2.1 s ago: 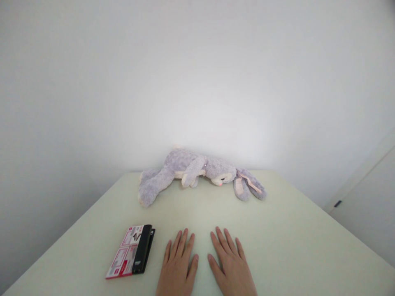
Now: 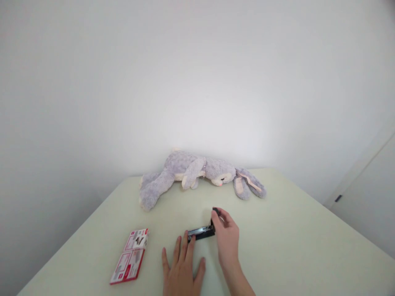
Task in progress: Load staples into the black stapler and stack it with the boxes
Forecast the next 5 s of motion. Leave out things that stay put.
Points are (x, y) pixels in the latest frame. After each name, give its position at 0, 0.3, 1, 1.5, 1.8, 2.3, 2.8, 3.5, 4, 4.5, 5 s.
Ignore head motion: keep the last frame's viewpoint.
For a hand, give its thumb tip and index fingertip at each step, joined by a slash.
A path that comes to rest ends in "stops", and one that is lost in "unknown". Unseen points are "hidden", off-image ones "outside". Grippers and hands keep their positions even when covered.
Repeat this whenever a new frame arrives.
black stapler: (202, 231) (210, 230) stops
red and white staple box: (134, 265) (134, 265) (206, 266) (217, 260) (206, 262) (205, 262) (214, 261) (214, 262) (215, 264) (218, 264) (201, 267)
left hand: (197, 259)/(194, 237) (186, 255)/(186, 237) (206, 276)/(209, 262) (201, 271)/(204, 251) (201, 272)/(204, 251) (201, 272)/(204, 250) (202, 274)/(204, 251) (208, 276)/(209, 258) (209, 278)/(209, 262) (200, 277)/(202, 261) (202, 280)/(203, 263)
right hand: (214, 214)/(215, 211) (240, 222)/(235, 221) (211, 256)/(214, 269) (228, 252)/(227, 249) (215, 259)/(207, 262) (213, 263)/(208, 263) (228, 254)/(223, 254) (228, 272)/(223, 265) (227, 269)/(227, 263) (232, 256)/(232, 255) (207, 270)/(202, 268)

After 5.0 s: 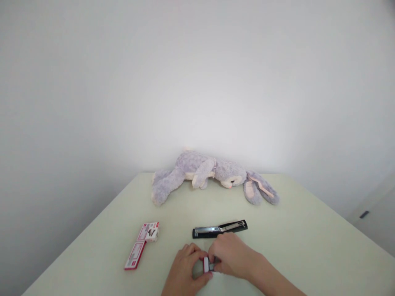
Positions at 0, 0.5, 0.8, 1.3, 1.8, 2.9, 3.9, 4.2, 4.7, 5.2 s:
black stapler: (220, 229) (220, 229) (220, 229) (219, 230) (229, 246) (228, 246) (228, 241) (225, 250) (217, 250) (217, 250)
red and white staple box: (210, 264) (223, 263) (227, 264) (224, 267) (224, 267) (224, 267) (212, 262) (208, 260) stops
red and white staple box: (135, 255) (135, 255) (135, 255) (135, 255) (135, 255) (135, 255) (135, 255) (135, 255) (138, 249) (183, 269)
left hand: (210, 278)/(210, 261) (209, 276)/(209, 253) (207, 259)/(209, 258) (199, 238)/(198, 225) (212, 261)/(212, 249) (212, 259)/(212, 247) (208, 283)/(221, 251) (203, 278)/(208, 243) (154, 245)/(146, 240) (181, 288)/(180, 257)
right hand: (215, 268)/(210, 266) (239, 265)/(232, 257) (246, 277)/(240, 266) (226, 266)/(221, 260) (213, 251)/(216, 256) (248, 245)/(240, 236) (227, 240)/(229, 240) (225, 245)/(221, 244) (219, 249)/(216, 245) (219, 249)/(216, 246)

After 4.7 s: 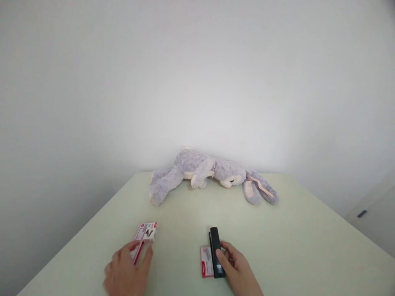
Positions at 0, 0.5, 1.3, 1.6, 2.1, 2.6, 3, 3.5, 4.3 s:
black stapler: (217, 252) (216, 252) (217, 254) (217, 254) (217, 254) (217, 254) (217, 253) (217, 254) (255, 242)
red and white staple box: (136, 251) (181, 271) (208, 262) (207, 263) (207, 263) hidden hidden hidden hidden
red and white staple box: (141, 232) (141, 232) (141, 232) (142, 232) (173, 267) (208, 261) (207, 260) (207, 260) (249, 249)
small white staple remover box: (150, 232) (150, 232) (150, 232) (150, 232) (150, 232) (150, 232) (152, 229) (202, 233) (240, 228)
left hand: (151, 246)/(144, 241) (179, 290)/(179, 258) (207, 274)/(204, 236) (144, 234)/(149, 218) (165, 284)/(174, 252) (208, 281)/(215, 246) (155, 226)/(152, 223) (202, 228)/(202, 227) (244, 237)/(246, 234)
right hand: (219, 250)/(215, 246) (219, 250)/(215, 247) (219, 253)/(215, 248) (220, 252)/(216, 249) (219, 252)/(216, 248) (219, 253)/(214, 250) (211, 285)/(224, 241) (214, 284)/(219, 242) (258, 265)/(253, 235)

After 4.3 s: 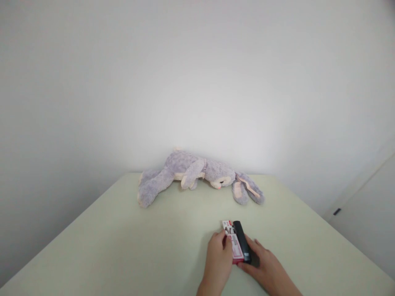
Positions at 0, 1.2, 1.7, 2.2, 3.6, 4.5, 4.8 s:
black stapler: (242, 241) (272, 235) stops
red and white staple box: (236, 248) (265, 240) stops
small white staple remover box: (228, 228) (254, 223) stops
left hand: (231, 236)/(234, 234) (258, 244)/(260, 232) (262, 242)/(260, 229) (265, 248)/(259, 224) (190, 259)/(189, 236) (193, 264)/(191, 238) (193, 264)/(191, 238)

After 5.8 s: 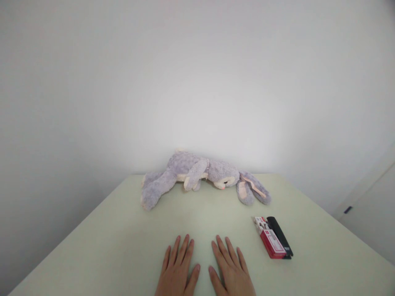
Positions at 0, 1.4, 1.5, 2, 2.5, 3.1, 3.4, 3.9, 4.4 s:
black stapler: (280, 237) (280, 237) (280, 237) (280, 237) (280, 237) (280, 237) (280, 237) (271, 237) (206, 254)
red and white staple box: (274, 243) (274, 243) (274, 243) (274, 243) (274, 243) (274, 243) (274, 243) (266, 243) (195, 264)
small white staple remover box: (260, 224) (260, 224) (260, 224) (260, 224) (260, 224) (260, 224) (260, 224) (257, 224) (196, 238)
left hand: (195, 266)/(195, 242) (195, 267)/(195, 242) (196, 267)/(195, 242) (195, 266)/(195, 242) (195, 266)/(195, 242) (193, 265)/(194, 242) (218, 259)/(215, 239) (262, 233)/(252, 222) unknown
right hand: (212, 267)/(212, 242) (213, 268)/(212, 243) (213, 268)/(212, 243) (213, 267)/(212, 242) (212, 268)/(211, 243) (214, 269)/(211, 243) (231, 258)/(227, 236) (272, 234)/(269, 224) (206, 249)/(210, 230)

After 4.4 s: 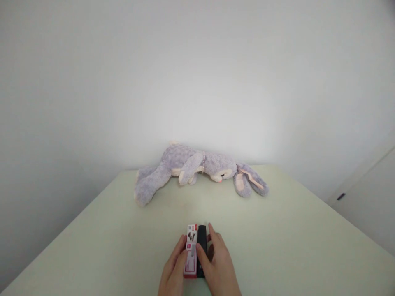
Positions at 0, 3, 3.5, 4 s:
black stapler: (202, 249) (213, 244) stops
red and white staple box: (191, 260) (152, 257) stops
small white staple remover box: (192, 234) (192, 221) stops
right hand: (202, 244)/(207, 225) (241, 228)/(233, 227) (206, 271)/(215, 284) (214, 251)/(213, 246)

